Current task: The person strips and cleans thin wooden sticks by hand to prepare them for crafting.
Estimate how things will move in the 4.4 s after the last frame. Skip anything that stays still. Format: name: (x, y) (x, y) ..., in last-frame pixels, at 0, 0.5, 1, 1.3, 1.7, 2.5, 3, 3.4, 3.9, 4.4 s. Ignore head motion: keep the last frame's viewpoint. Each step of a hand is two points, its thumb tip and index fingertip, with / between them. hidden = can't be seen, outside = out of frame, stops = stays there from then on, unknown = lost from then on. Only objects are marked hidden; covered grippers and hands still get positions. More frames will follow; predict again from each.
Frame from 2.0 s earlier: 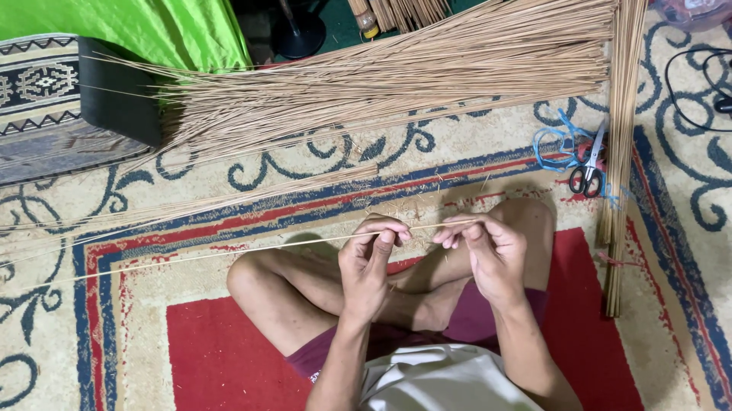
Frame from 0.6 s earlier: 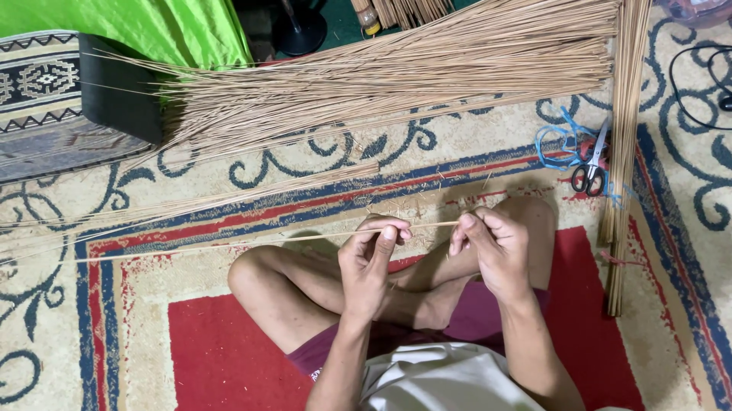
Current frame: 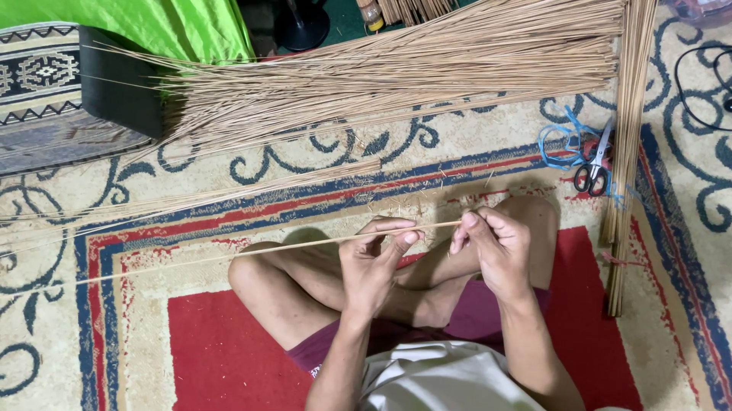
thin wooden stick: (252, 251) (263, 218) (263, 229) (265, 232) (261, 239) (251, 241) (252, 241) (251, 246) (252, 249) (250, 254)
left hand: (419, 235)/(414, 224) (366, 226)/(368, 218) (413, 227)/(418, 228) (410, 225)/(416, 227) (401, 223)/(408, 224) (384, 219)/(392, 219) stops
right hand: (468, 211)/(457, 241) (493, 202)/(483, 228) (458, 228)/(445, 230) (438, 232)/(430, 239) (453, 230)/(443, 221) (480, 211)/(472, 209) (436, 230)/(428, 239) (458, 219)/(440, 211) (443, 228)/(435, 228) (414, 265)/(408, 274)

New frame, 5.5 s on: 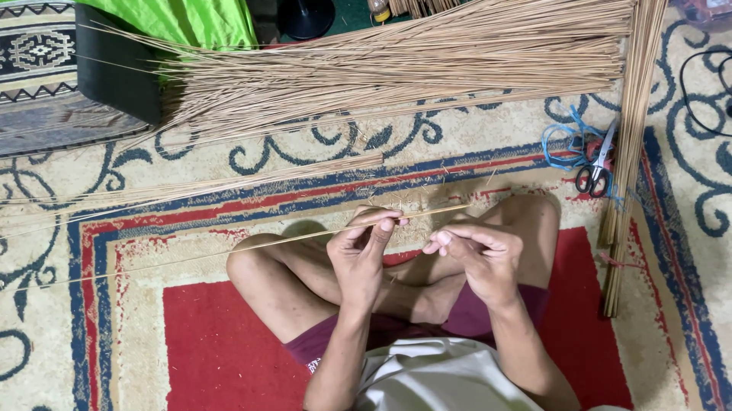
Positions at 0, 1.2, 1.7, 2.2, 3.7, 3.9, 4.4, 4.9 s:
thin wooden stick: (252, 247) (253, 247) (251, 249) (252, 249) (262, 211) (264, 201) (276, 176) (261, 243)
left hand: (394, 218)/(400, 216) (397, 218)/(403, 214) (399, 219)/(404, 216) (396, 221)/(400, 217) (345, 204)/(354, 211) (349, 204)/(356, 216) (354, 225)/(347, 206) (381, 219)/(407, 214)
right hand: (437, 235)/(433, 237) (433, 235)/(431, 239) (413, 263)/(412, 275) (452, 218)/(437, 203) (486, 202)/(481, 202) (504, 198)/(497, 196) (542, 184)/(535, 185) (488, 198)/(481, 203)

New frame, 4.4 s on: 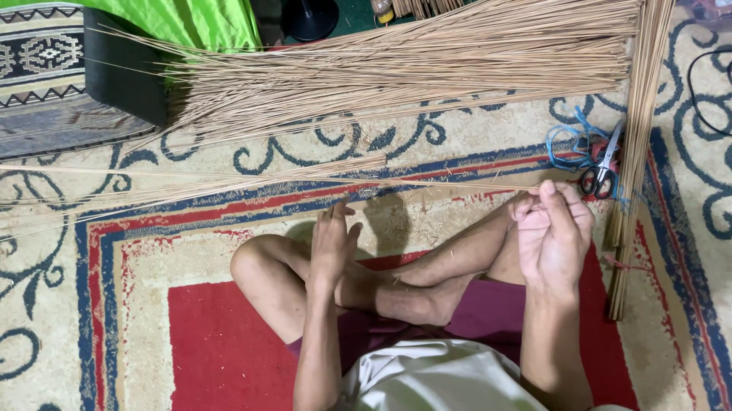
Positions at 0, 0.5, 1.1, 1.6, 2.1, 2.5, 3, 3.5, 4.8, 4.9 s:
thin wooden stick: (280, 177) (266, 244) (266, 219) (259, 213) (269, 219) (269, 223) (264, 226) (261, 201) (214, 184) hidden
left hand: (358, 226)/(351, 206) (385, 220)/(411, 216) (359, 210)/(378, 220) (359, 212)/(379, 222) (356, 216)/(373, 227) (351, 214)/(370, 226) (371, 219)/(395, 229) (383, 199)/(397, 189) (345, 191)/(345, 185) (344, 189)/(345, 187)
right hand: (547, 186)/(540, 186) (493, 199)/(485, 204) (463, 220)/(468, 202) (461, 230)/(466, 226) (512, 196)/(489, 200) (476, 224)/(476, 211) (486, 210)/(477, 223) (459, 198)/(465, 190) (479, 163)/(489, 161) (476, 159)/(490, 141)

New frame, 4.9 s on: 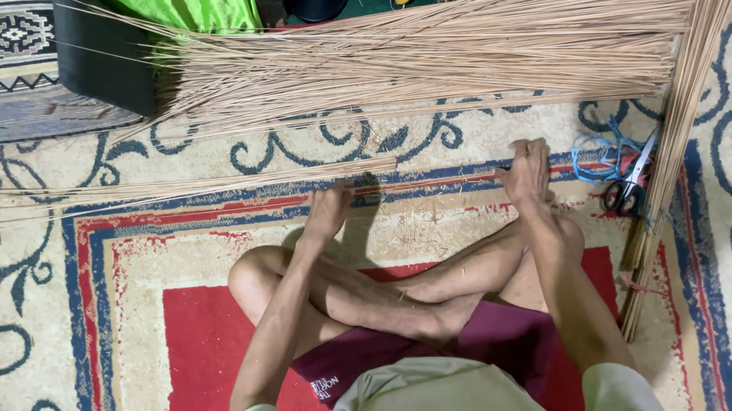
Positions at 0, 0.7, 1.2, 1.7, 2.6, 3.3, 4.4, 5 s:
thin wooden stick: hidden (402, 118) (387, 153) (449, 225) (569, 262) (567, 282) (519, 284) (493, 286)
left hand: (352, 199)/(352, 195) (354, 193)/(359, 186) (244, 168)/(271, 164) (328, 233)/(357, 229) (396, 297)/(423, 290) (404, 298)/(438, 296) (413, 292)/(441, 288) (405, 284)/(436, 289)
right hand: (495, 170)/(512, 151) (450, 111)/(447, 110) (495, 144)/(497, 133) (542, 193)/(536, 188) (504, 245)/(491, 253) (491, 267)/(471, 256) (502, 269)/(483, 251) (491, 276)/(474, 257)

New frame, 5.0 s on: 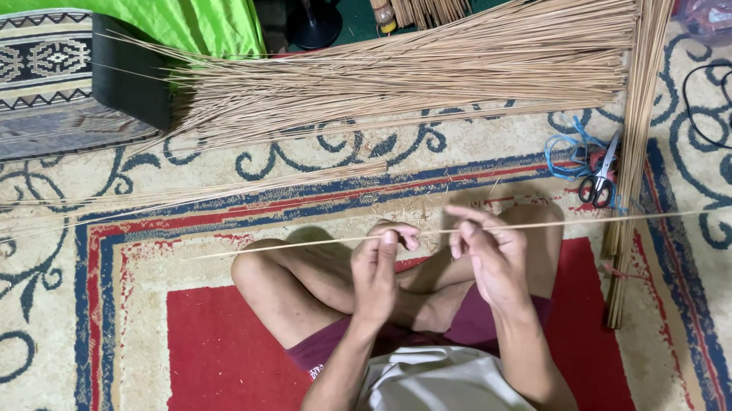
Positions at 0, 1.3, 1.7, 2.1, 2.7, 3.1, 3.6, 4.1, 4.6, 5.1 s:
thin wooden stick: (463, 231) (437, 233) (428, 234) (441, 227) (413, 235) (384, 238) (375, 237) (375, 238) (394, 226) (387, 232)
left hand: (387, 230)/(414, 233) (395, 231)/(413, 233) (412, 233)/(422, 231) (396, 227)/(411, 227) (403, 232)/(422, 234) (393, 231)/(416, 232) (375, 229)/(399, 234) (387, 229)/(411, 239) (370, 223)/(392, 235) (383, 226)/(403, 229)
right hand: (463, 225)/(448, 212) (462, 223)/(450, 224) (473, 225)/(458, 227) (494, 218)/(478, 206) (477, 226)/(468, 208) (466, 231)/(459, 209) (473, 228)/(461, 208) (473, 227)/(464, 208) (491, 213)/(477, 194) (487, 222)/(468, 212)

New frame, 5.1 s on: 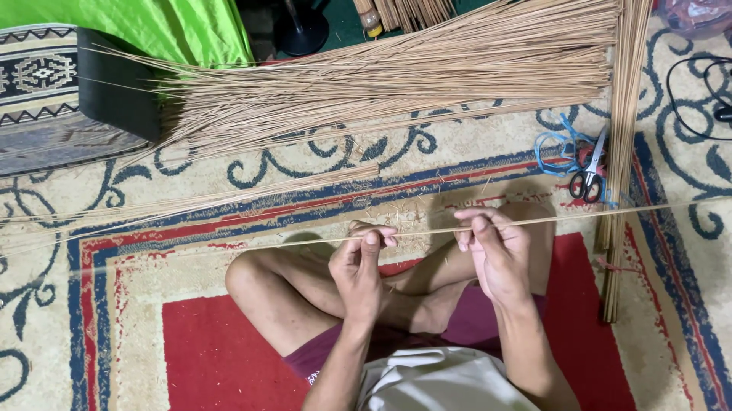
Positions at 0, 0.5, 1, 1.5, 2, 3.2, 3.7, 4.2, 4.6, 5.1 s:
thin wooden stick: (377, 235) (367, 242) (367, 248) (370, 239) (380, 238) (324, 245) (301, 241) (288, 249) (282, 244) (279, 239)
left hand: (372, 230)/(392, 232) (376, 231)/(395, 238) (383, 236)/(407, 243) (378, 231)/(403, 233) (388, 230)/(410, 232) (370, 229)/(403, 231) (361, 233)/(396, 239) (395, 234)/(417, 236) (383, 233)/(402, 239) (385, 230)/(393, 229)
right hand: (477, 221)/(458, 213) (455, 234)/(443, 231) (462, 225)/(446, 223) (496, 206)/(478, 197) (481, 219)/(471, 206) (488, 208)/(479, 192) (452, 236)/(439, 233) (458, 233)/(445, 232) (468, 234)/(448, 226) (460, 229)/(449, 228)

